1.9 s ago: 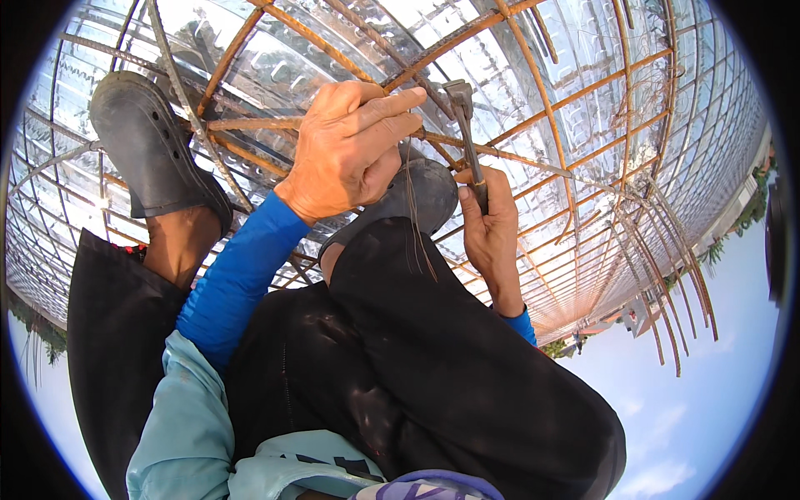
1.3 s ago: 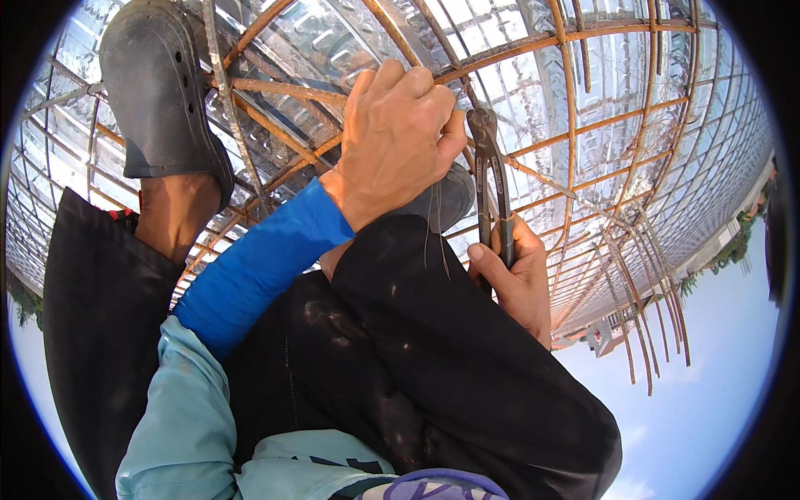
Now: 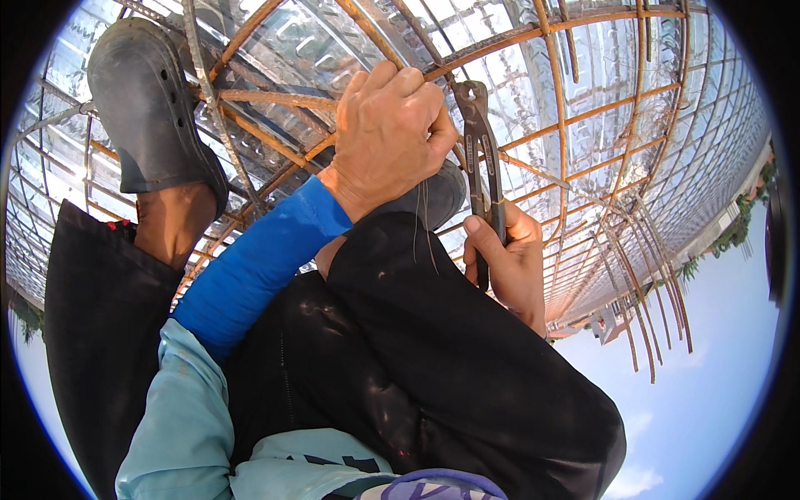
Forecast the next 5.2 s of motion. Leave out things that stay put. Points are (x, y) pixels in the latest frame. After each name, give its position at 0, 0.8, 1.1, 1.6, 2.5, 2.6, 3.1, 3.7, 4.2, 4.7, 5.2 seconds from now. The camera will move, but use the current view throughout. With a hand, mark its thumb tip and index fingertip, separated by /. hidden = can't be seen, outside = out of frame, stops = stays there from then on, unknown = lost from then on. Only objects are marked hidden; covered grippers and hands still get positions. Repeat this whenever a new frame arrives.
metal tying pincers: (482, 172) (474, 181) (465, 167) (430, 142) (402, 115) (398, 115) (394, 104) (402, 109) (404, 121) (406, 140) (389, 150)
left hand: (434, 106)/(423, 116) (435, 110)/(424, 120) (436, 115)/(424, 126) (421, 47)/(410, 57) (407, 27)/(413, 9) (406, 31)/(408, 15) (408, 28)/(411, 16) (416, 24)/(413, 15) (436, 41)/(426, 27) (443, 79)/(425, 113) (429, 85)/(401, 106)
right hand: (469, 212)/(467, 224) (466, 221)/(463, 231) (450, 219)/(444, 220) (418, 209)/(424, 209) (375, 173)/(382, 162) (371, 169)/(380, 157) (362, 158)/(374, 152) (370, 157)/(385, 151) (385, 159)/(374, 168) (399, 169)/(364, 176) (429, 156)/(362, 173)

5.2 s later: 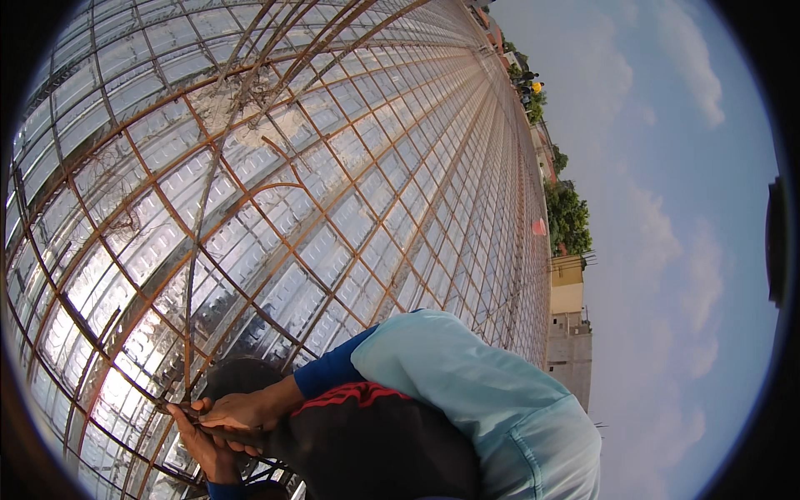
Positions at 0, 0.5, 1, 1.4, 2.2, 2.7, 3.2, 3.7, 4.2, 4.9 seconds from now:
metal tying pincers: (208, 425) (206, 415) (196, 412) (200, 403) (199, 408) (200, 396) (213, 401) (185, 372) (187, 344) (180, 350)
left hand: (169, 412)/(190, 406) (169, 403)/(198, 402) (171, 401)/(196, 394) (183, 383)/(208, 382) (176, 391)/(202, 382) (181, 383)/(197, 379) (186, 385)/(205, 379) (172, 355)/(184, 354) (184, 343)/(186, 345) (168, 343)/(172, 332)
right hand: (197, 417)/(221, 443) (237, 448)/(202, 408) (227, 424)/(228, 429) (220, 399)/(251, 412) (219, 402)/(246, 411) (233, 409)/(241, 387) (234, 385)/(262, 412) (224, 371)/(225, 364) (220, 346)/(217, 340) (216, 362)/(214, 351)

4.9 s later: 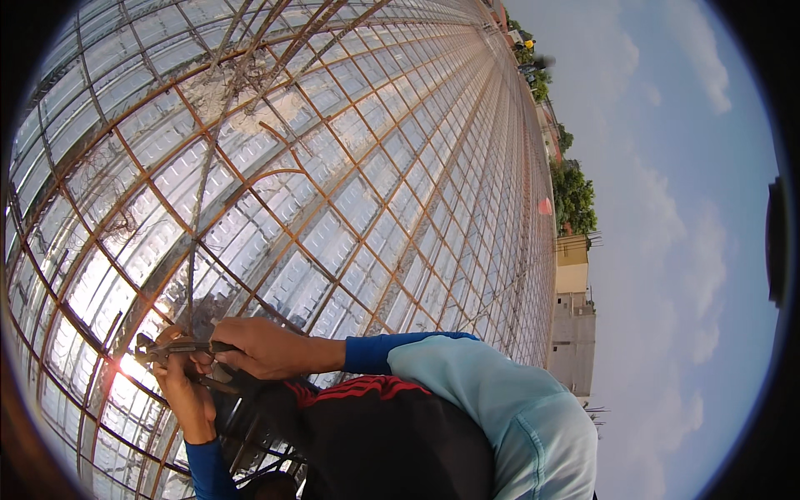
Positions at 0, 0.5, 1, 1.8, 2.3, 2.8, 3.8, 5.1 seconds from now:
metal tying pincers: (188, 350) (201, 341) (226, 302) (224, 258) (209, 275) stops
thin tie wire strands: hidden hidden (197, 354) (200, 341) (177, 344) (173, 334) (177, 335) (176, 324)
left hand: (175, 342)/(178, 329) (147, 349)/(172, 326) (161, 340)/(189, 330) (180, 341)/(199, 329) (151, 352)/(174, 340) (148, 334)/(158, 308) (143, 326)/(155, 321) (128, 322)/(155, 320)
right hand: (224, 359)/(222, 348) (213, 348)/(215, 356) (236, 334)/(246, 322) (229, 286)/(232, 260) (196, 347)/(193, 327) (186, 330)/(197, 334) (189, 346)/(197, 357) (212, 327)/(213, 335)

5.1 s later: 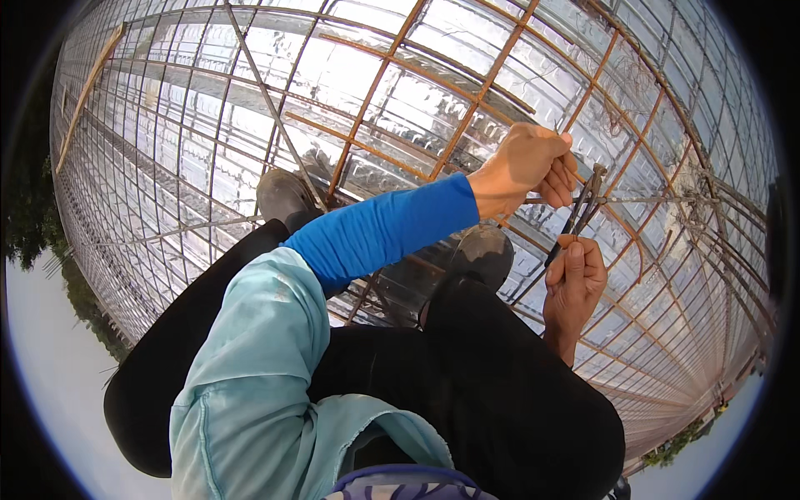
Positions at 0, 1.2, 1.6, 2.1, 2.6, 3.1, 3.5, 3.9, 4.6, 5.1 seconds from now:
thin tie wire strands: (575, 200) (553, 19) (451, 66) (413, 98) (406, 128) (424, 144) (385, 148) (368, 181) (411, 118) (410, 149)
left hand: (569, 138)/(571, 170) outside (420, 13)/(413, 45) (395, 68)/(371, 89) (356, 102)/(355, 101) (392, 150)/(404, 146) (370, 146)/(368, 158) (378, 171)/(372, 183) (392, 62)/(390, 61) (427, 102)/(434, 119)
right hand: (577, 243)/(561, 238) (628, 103)/(615, 99) (501, 140)/(494, 121) (460, 158)/(445, 123) (483, 185)/(468, 161) (467, 161)/(459, 146) (426, 121)/(432, 85) (346, 194)/(376, 165) (426, 191)/(439, 171) (390, 200)/(397, 170)

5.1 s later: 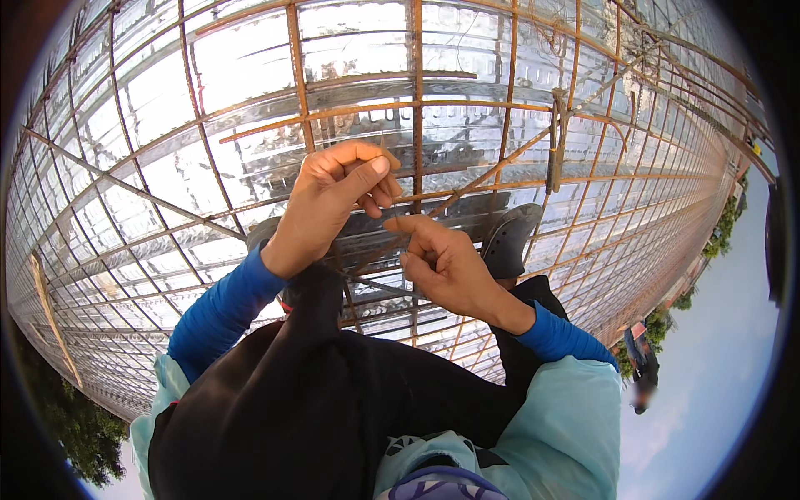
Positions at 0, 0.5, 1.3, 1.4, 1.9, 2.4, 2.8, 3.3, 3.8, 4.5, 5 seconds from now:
thin tie wire strands: (395, 210) (373, 201) (327, 208) (319, 210) (336, 154) (333, 100) (364, 84) (354, 71) (343, 73) (350, 69) (333, 72)
left hand: (383, 163)/(398, 170) (352, 150)/(366, 156) (292, 163)/(310, 163) (285, 162)/(303, 161) (278, 126)/(301, 133) (234, 94)/(236, 89) (286, 60)/(292, 52) (287, 64)/(295, 58) (286, 59)/(292, 56) (287, 65)/(292, 57) (281, 70)/(286, 61)
right hand: (406, 259)/(392, 227) (378, 238)/(370, 221) (353, 237)/(337, 250) (344, 243)/(327, 257) (374, 183)/(368, 164) (436, 127)/(425, 116) (429, 115)/(422, 109) (390, 104)/(404, 105) (368, 92)/(392, 95) (368, 90)/(378, 96) (360, 87)/(371, 89)

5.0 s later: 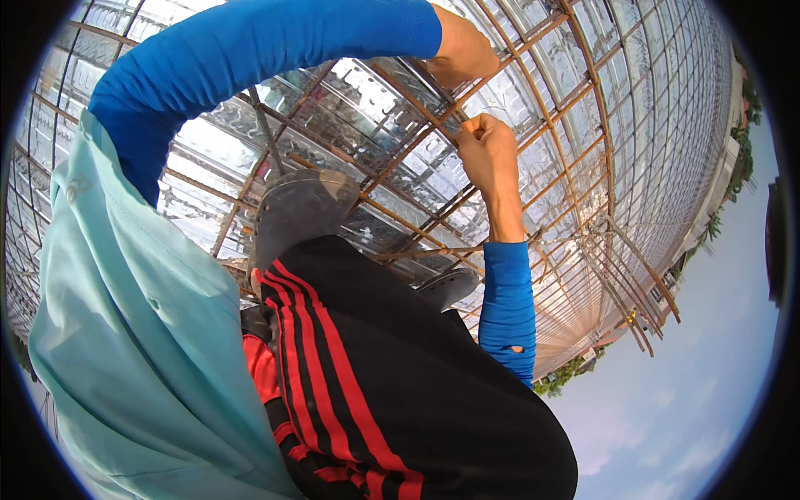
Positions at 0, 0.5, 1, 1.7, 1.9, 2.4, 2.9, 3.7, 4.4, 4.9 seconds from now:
thin tie wire strands: (462, 107) (455, 107) (468, 102) (464, 106) (461, 109) (473, 116) (477, 131) (471, 126) (470, 123) (480, 110)
left hand: (440, 66)/(447, 66) (440, 56)/(446, 57) (443, 54)/(447, 57) (456, 85)/(464, 89) (463, 89)/(463, 93) (463, 97)/(473, 99) (460, 103)/(459, 106) (461, 90)/(460, 94) (451, 111)/(459, 110) (460, 107)/(458, 106)
right hand: (461, 132)/(463, 139) (455, 126)/(456, 135) (453, 127)/(452, 137) (462, 127)/(459, 127) (463, 126)/(461, 132) (486, 126)/(483, 118) (490, 149)/(480, 125) (491, 162)/(471, 150) (485, 141)/(468, 132) (485, 117)/(471, 122)

